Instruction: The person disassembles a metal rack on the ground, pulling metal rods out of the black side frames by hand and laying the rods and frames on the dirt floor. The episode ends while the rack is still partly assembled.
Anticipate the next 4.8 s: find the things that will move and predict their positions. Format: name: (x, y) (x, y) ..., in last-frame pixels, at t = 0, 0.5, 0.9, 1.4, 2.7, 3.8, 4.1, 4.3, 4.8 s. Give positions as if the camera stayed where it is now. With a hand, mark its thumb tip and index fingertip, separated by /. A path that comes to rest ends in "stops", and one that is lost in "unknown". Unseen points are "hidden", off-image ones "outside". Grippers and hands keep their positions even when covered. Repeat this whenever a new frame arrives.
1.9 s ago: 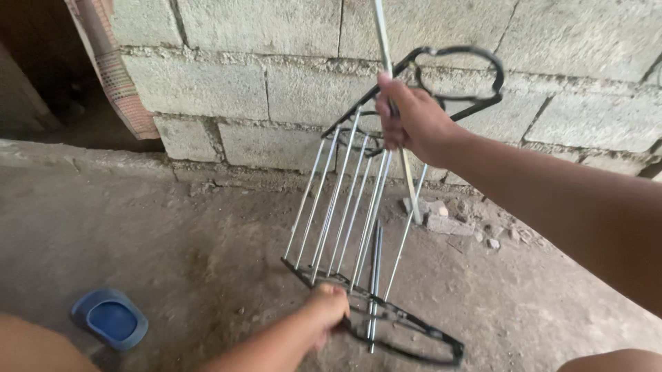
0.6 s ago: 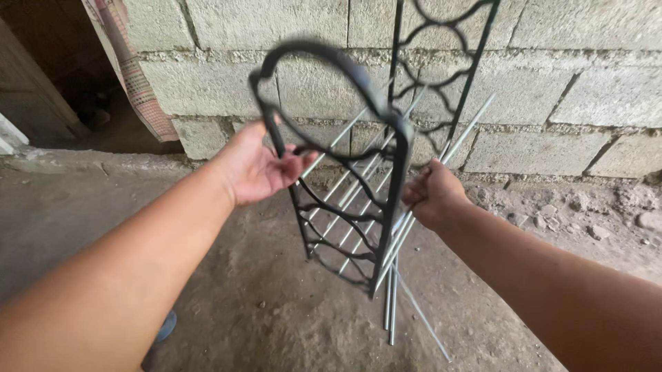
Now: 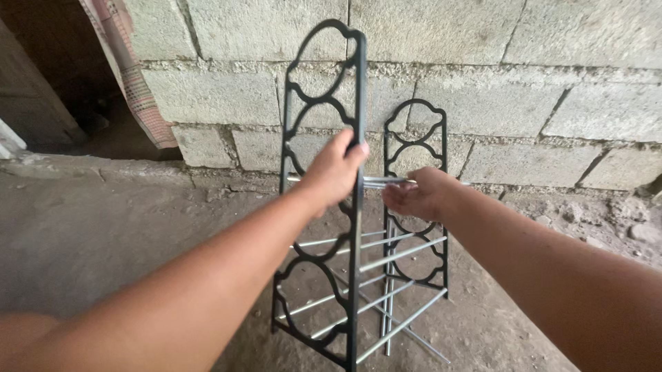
black-framed metal rack: (362, 227) (361, 231) (360, 231) (354, 223) (350, 184) (400, 197) (390, 211) (386, 212) (336, 224)
silver metal rod: (388, 182) (379, 201) (441, 221) (464, 217) (349, 294) stops
left hand: (362, 156)/(356, 162) (392, 138)/(379, 135) (396, 144)/(382, 143) (342, 141)/(333, 153) (254, 51)/(254, 71) (301, 84)/(321, 100) (275, 92)/(296, 105) (280, 79)/(302, 100) (389, 103)/(345, 79)
right hand: (408, 176)/(405, 186) (374, 175)/(374, 190) (427, 205)/(430, 217) (464, 186)/(459, 199) (473, 163)/(462, 175) (392, 194)/(404, 188) (453, 137)/(440, 161) (444, 149)/(428, 169) (398, 166)/(382, 168)

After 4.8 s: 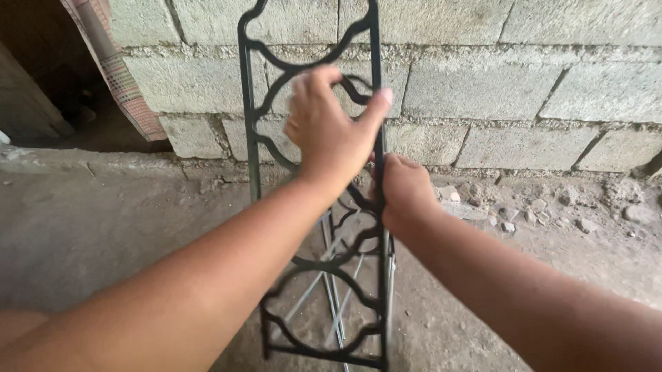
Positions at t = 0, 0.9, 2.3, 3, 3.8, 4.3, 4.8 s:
black-framed metal rack: (326, 217) (367, 222) (372, 229) (404, 231) (412, 221) (404, 223) (412, 213)
silver metal rod: hidden hidden (378, 181) (394, 163) (377, 172) (384, 174) (382, 185)
left hand: (375, 93)/(330, 68) (382, 133)/(361, 116) (375, 115)/(347, 99) (373, 163)/(352, 164) (370, 175)/(352, 181) (368, 181)/(350, 190) (348, 209)/(341, 213)
right hand: (387, 157)/(372, 159) (355, 179)/(355, 179) (411, 211)/(418, 213) (495, 186)/(494, 203) (487, 140)/(492, 173) (488, 147)/(489, 185) (454, 143)/(460, 172)

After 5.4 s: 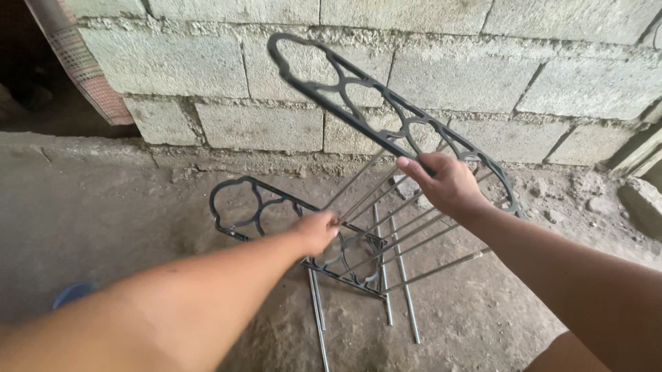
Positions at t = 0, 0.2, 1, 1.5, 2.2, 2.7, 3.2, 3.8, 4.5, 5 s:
black-framed metal rack: (378, 191) (373, 191) (421, 189) (353, 203) (352, 204) (355, 196) (356, 189) (361, 179) (350, 134) (329, 123)
silver metal rod: (364, 198) (343, 214) (427, 200) (396, 144) (395, 152) (388, 148) (393, 148) (402, 139) (483, 187) (434, 305)
left hand: (341, 227)/(337, 222) (367, 170)/(351, 169) (346, 93)/(335, 80) (334, 132)/(327, 127) (358, 118)/(353, 123) (371, 115)/(361, 124) (381, 120)/(362, 121) (385, 119)/(368, 123) (363, 32)/(345, 47) (308, 28)/(294, 41)
right hand: (401, 161)/(426, 185) (396, 164)/(422, 180) (375, 124)/(372, 137) (363, 133)/(373, 140) (375, 144)/(380, 145) (372, 147)/(380, 154) (374, 157)/(379, 157) (377, 153)/(383, 155) (478, 182)/(483, 190) (434, 281)/(430, 276)

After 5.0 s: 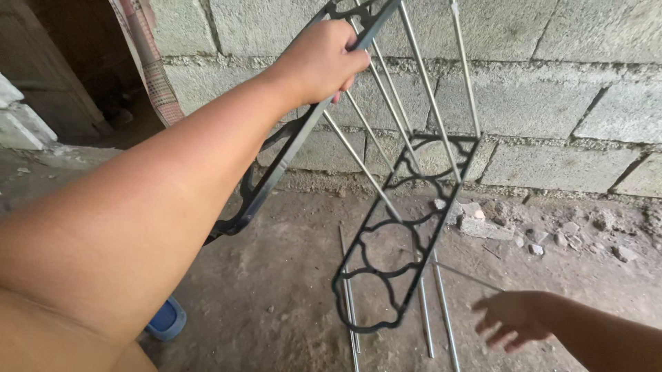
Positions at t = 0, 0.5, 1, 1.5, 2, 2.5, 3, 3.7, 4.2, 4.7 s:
black-framed metal rack: (378, 145) (392, 140) (447, 167) (424, 173) (469, 161) (430, 179) (417, 166) (377, 137) (374, 189) (387, 154)
silver metal rod: (360, 165) (389, 155) (428, 158) (401, 158) (423, 169) (426, 189) (410, 180) (406, 149) (394, 174) (420, 187)
left hand: (365, 59)/(351, 71) (383, 44)/(372, 53) (417, 71)/(418, 68) (421, 88)/(411, 96) (431, 99)/(423, 93) (395, 75)/(385, 97) (319, 145)/(300, 136) (464, 137)/(461, 118) (445, 135)/(442, 140) (474, 165)/(464, 175)
right hand: (478, 312)/(473, 306) (506, 169)/(501, 170) (423, 126)/(413, 140) (403, 126)/(406, 140) (409, 163)/(412, 161) (501, 170)/(502, 170) (538, 183)/(533, 209) (441, 113)/(472, 115) (431, 115)/(439, 130) (455, 137)/(457, 150)

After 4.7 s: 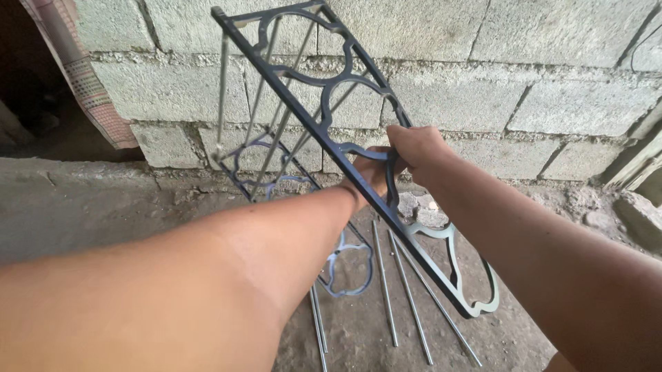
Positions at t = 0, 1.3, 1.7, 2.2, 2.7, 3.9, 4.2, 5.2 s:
black-framed metal rack: (331, 155) (318, 134) (314, 136) (334, 164) (321, 185) (318, 193) (329, 182) (368, 171)
silver metal rod: (362, 186) (390, 266) (343, 280) stops
silver metal rod: hidden (258, 115) (257, 107) (280, 139) (315, 154) (317, 172) (324, 167) (347, 146)
left hand: (412, 160)/(405, 170) (424, 313)/(427, 323) (370, 246)/(373, 225) (337, 80)/(335, 104) (372, 112)/(367, 120) (376, 141)/(373, 143) (381, 142)/(376, 153) (244, 169)/(230, 185)
right hand: (392, 134)/(395, 146) (401, 85)/(405, 99) (412, 85)/(417, 100) (406, 127)/(406, 149) (357, 96)/(365, 114) (361, 102)/(376, 133) (362, 103)/(382, 135) (434, 71)/(443, 108)

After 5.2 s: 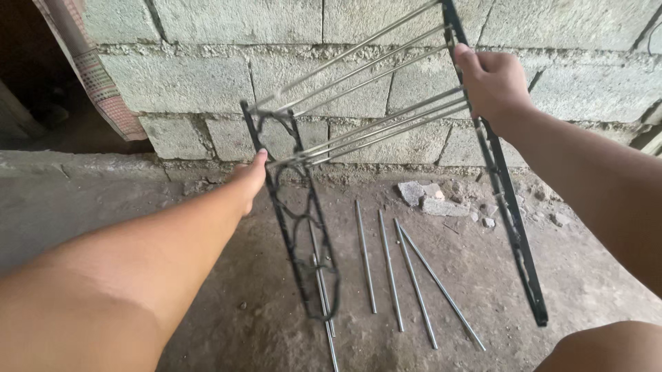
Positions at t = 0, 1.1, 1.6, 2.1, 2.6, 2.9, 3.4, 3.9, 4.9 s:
black-framed metal rack: (388, 155) (387, 164) (362, 180) (372, 197) (368, 204) (369, 203) (371, 176) (335, 168) (361, 135)
silver metal rod: (367, 129) (411, 116) (390, 142) (399, 156) (399, 160) (395, 155) (417, 140) (555, 132) (417, 240)
left hand: (265, 152)/(250, 168) (340, 92)/(339, 114) (353, 123)/(353, 133) (357, 116)/(339, 113) (375, 126)/(362, 130) (368, 128)/(356, 132) (367, 99)/(353, 98) (310, 78)/(304, 81) (262, 87)/(260, 97)
right hand: (461, 51)/(469, 90) (366, 81)/(373, 113) (366, 113)/(370, 138) (373, 131)/(381, 158) (377, 137)/(380, 162) (372, 139)/(374, 163) (403, 115)/(401, 139) (526, 127)/(519, 136) (520, 87)/(492, 102)

